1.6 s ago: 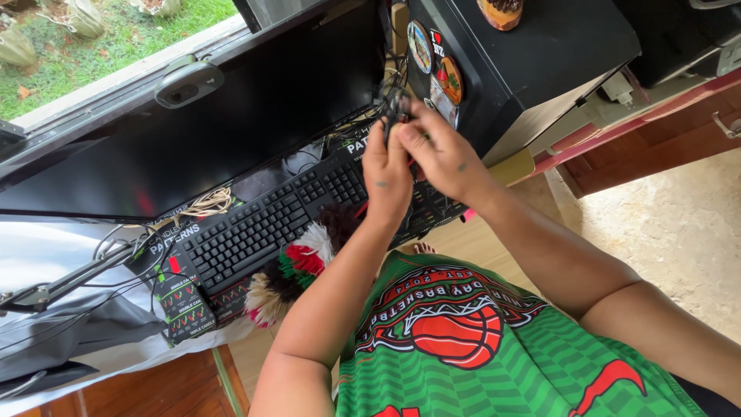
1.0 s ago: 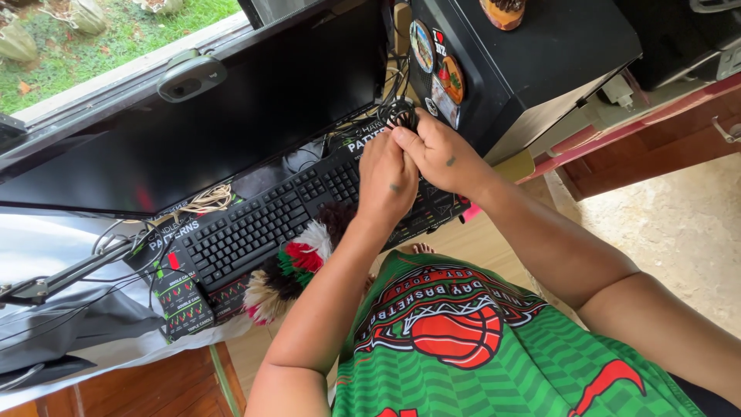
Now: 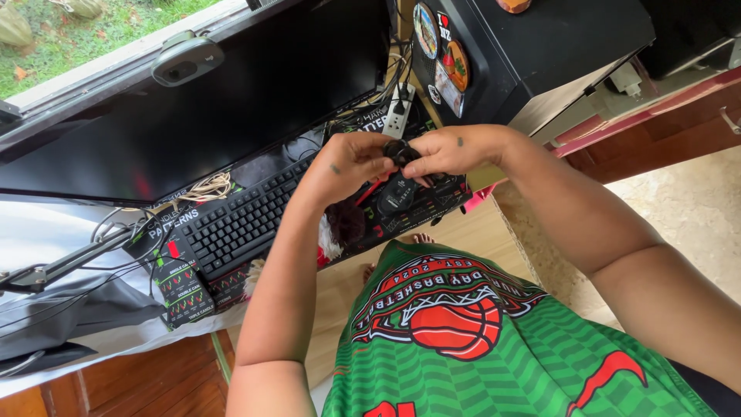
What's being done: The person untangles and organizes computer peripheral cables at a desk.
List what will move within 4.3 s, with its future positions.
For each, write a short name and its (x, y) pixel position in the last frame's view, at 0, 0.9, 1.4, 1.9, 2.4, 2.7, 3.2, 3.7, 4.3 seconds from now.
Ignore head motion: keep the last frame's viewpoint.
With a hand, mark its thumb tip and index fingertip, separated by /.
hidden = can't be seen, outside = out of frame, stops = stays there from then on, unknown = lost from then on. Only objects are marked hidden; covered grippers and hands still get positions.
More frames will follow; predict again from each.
black mouse cable: (399, 152) (401, 183) (393, 193) (397, 187) (402, 185) (396, 196) (394, 194) (397, 202) (400, 182)
black computer mouse: (397, 195) hidden hidden hidden hidden hidden hidden (390, 175) hidden
left hand: (390, 166)/(397, 144) (392, 182)/(397, 180) (400, 161)/(406, 186) (402, 179)/(402, 189) (405, 196)/(395, 191) (408, 182)/(402, 200) (399, 179)/(402, 193) (402, 192)/(408, 205) (400, 185)/(398, 199)
right hand: (408, 175)/(422, 183) (413, 203)/(428, 193) (412, 205)/(420, 201) (410, 199)/(414, 193) (414, 200)/(426, 188) (414, 202)/(417, 195) (412, 202)/(414, 192) (413, 212)/(412, 202) (413, 186)/(406, 171)

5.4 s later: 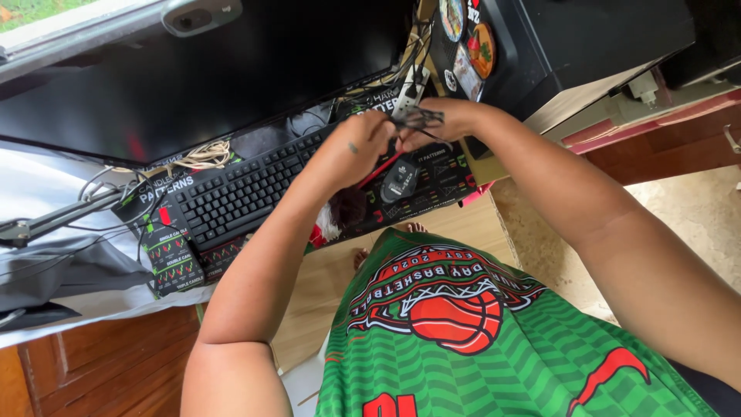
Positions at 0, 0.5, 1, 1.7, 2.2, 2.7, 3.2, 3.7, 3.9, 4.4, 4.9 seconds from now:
black mouse cable: (413, 119) (401, 99) (407, 94) (419, 117) (425, 118) (423, 117) (405, 111) (387, 97) (380, 95) (428, 140) (415, 123)
black computer mouse: (399, 181) (412, 185) (411, 184) (401, 186) (397, 188) (400, 189) (401, 186) (400, 187) (393, 194) (399, 193) (410, 198)
left hand: (392, 127)/(385, 138) (380, 103)/(380, 99) (385, 99)/(388, 93) (408, 133)/(410, 105) (405, 135)/(414, 105) (422, 140)/(409, 98) (399, 119)/(399, 99) (378, 102)/(373, 88) (367, 99)/(361, 87) (415, 149)/(411, 131) (402, 136)/(393, 118)
right hand: (405, 153)/(402, 147) (425, 125)/(419, 110) (408, 121)/(402, 116) (422, 106)/(416, 109) (423, 106)/(422, 108) (420, 108)/(425, 106) (416, 117)/(414, 103) (408, 128)/(401, 121) (400, 171)/(393, 164) (404, 62)/(405, 64) (411, 112)/(414, 120)

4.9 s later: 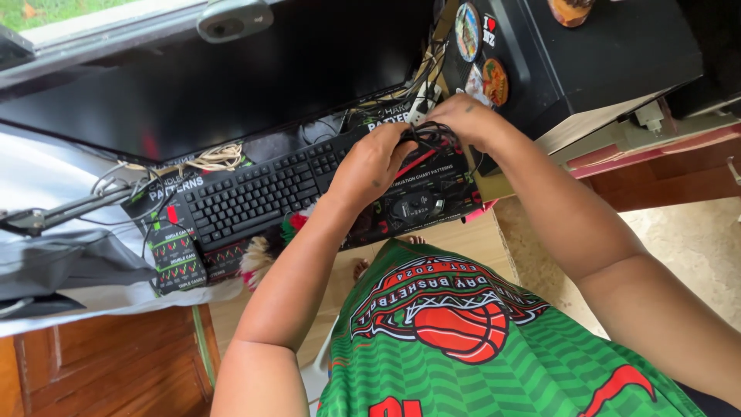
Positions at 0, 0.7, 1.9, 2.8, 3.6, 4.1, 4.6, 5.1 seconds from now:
black mouse cable: (426, 136) (425, 130) (433, 113) (428, 109) (439, 127) (437, 125) (415, 108) (428, 111)
left hand: (415, 147)/(407, 129) (415, 139)/(411, 121) (416, 124)/(415, 111) (410, 111)/(410, 107) (423, 135)/(423, 120) (424, 134)/(425, 108) (394, 111)/(400, 104) (405, 108)/(413, 103)
right hand: (422, 124)/(425, 132) (404, 117)/(406, 112) (423, 121)/(417, 106) (422, 122)/(414, 127) (426, 71)/(427, 69) (412, 125)/(407, 120) (446, 110)/(441, 108) (416, 137)/(407, 134)

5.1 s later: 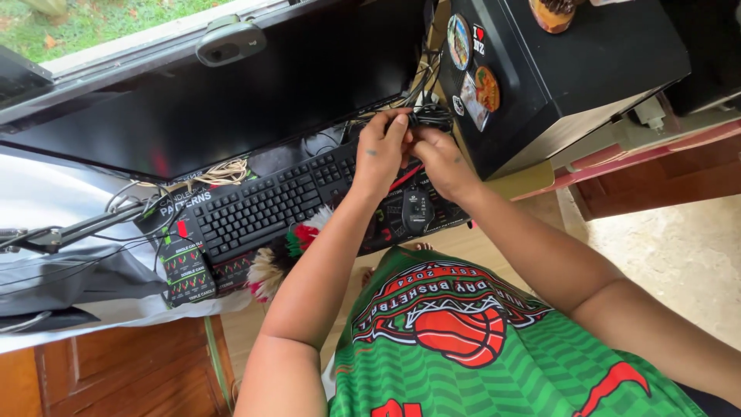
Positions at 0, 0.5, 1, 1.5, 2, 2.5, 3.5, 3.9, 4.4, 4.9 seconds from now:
black mouse cable: (424, 118) (404, 118) (435, 133) (430, 139) (417, 116) (412, 116) (430, 133) (401, 117) (408, 139) (415, 140)
left hand: (401, 117)/(409, 111) (391, 115)/(390, 111) (419, 134)/(415, 125) (417, 145)/(416, 125) (401, 118)/(403, 109) (397, 119)/(395, 112) (411, 137)/(415, 117) (387, 119)/(391, 112) (398, 135)/(396, 127) (406, 144)/(406, 127)
right hand: (413, 144)/(405, 142) (407, 163)/(403, 165) (431, 81)/(429, 84) (412, 131)/(410, 127) (418, 144)/(408, 138) (417, 148)/(409, 150) (417, 122)/(410, 125) (445, 111)/(435, 109) (409, 157)/(401, 155) (423, 129)/(419, 132)

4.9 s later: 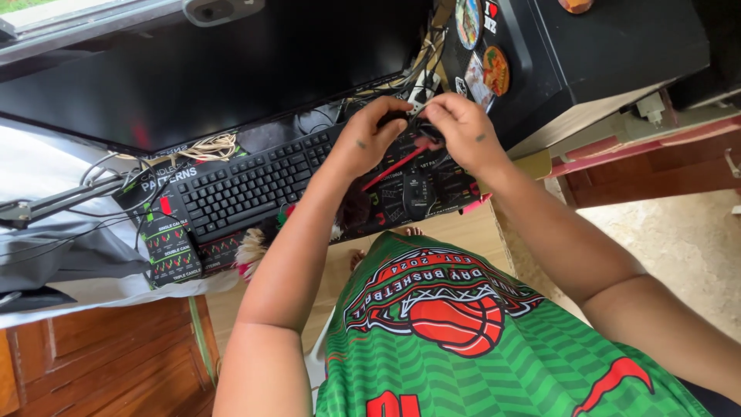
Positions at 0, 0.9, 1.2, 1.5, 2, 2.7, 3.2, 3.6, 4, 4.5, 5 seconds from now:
black mouse cable: (416, 123) (367, 111) (364, 121) (370, 123) (392, 125) (409, 124) (419, 141) (409, 132) (409, 115) (413, 117) (412, 109)
left hand: (405, 126)/(406, 109) (368, 112)/(373, 101) (362, 116)/(359, 103) (371, 118)/(361, 106) (387, 120)/(378, 110) (412, 135)/(408, 126) (415, 142)/(414, 134) (401, 125)/(403, 120) (399, 113)/(398, 106) (401, 105)/(395, 100) (397, 104)/(392, 97)
right hand: (425, 111)/(421, 115) (424, 121)/(424, 125) (456, 140)/(443, 135) (463, 137)/(445, 115) (405, 136)/(405, 141) (407, 116)/(407, 106) (451, 19)/(449, 17) (441, 30)/(443, 15) (427, 106)/(437, 89) (418, 137)/(424, 129) (423, 122)/(423, 111)

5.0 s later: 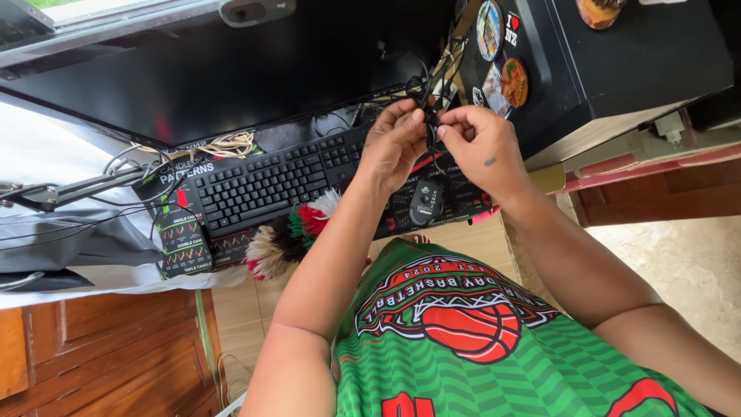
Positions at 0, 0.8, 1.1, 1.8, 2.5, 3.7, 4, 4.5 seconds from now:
black mouse cable: (430, 117) (425, 106) (429, 109) (425, 107) (417, 110) (415, 115) (415, 112) (426, 115)
left hand: (415, 112)/(410, 104) (422, 117)/(422, 94) (425, 118)/(424, 91) (420, 119)/(419, 89) (414, 117)/(412, 90) (405, 114)/(411, 91) (407, 114)/(413, 89) (418, 122)/(421, 94)
right hand: (440, 130)/(442, 119) (428, 139)/(440, 133) (436, 138)/(445, 136) (428, 146)/(439, 146) (428, 142)/(435, 141) (436, 124)/(434, 125) (433, 137)/(437, 126) (443, 143)/(446, 148)

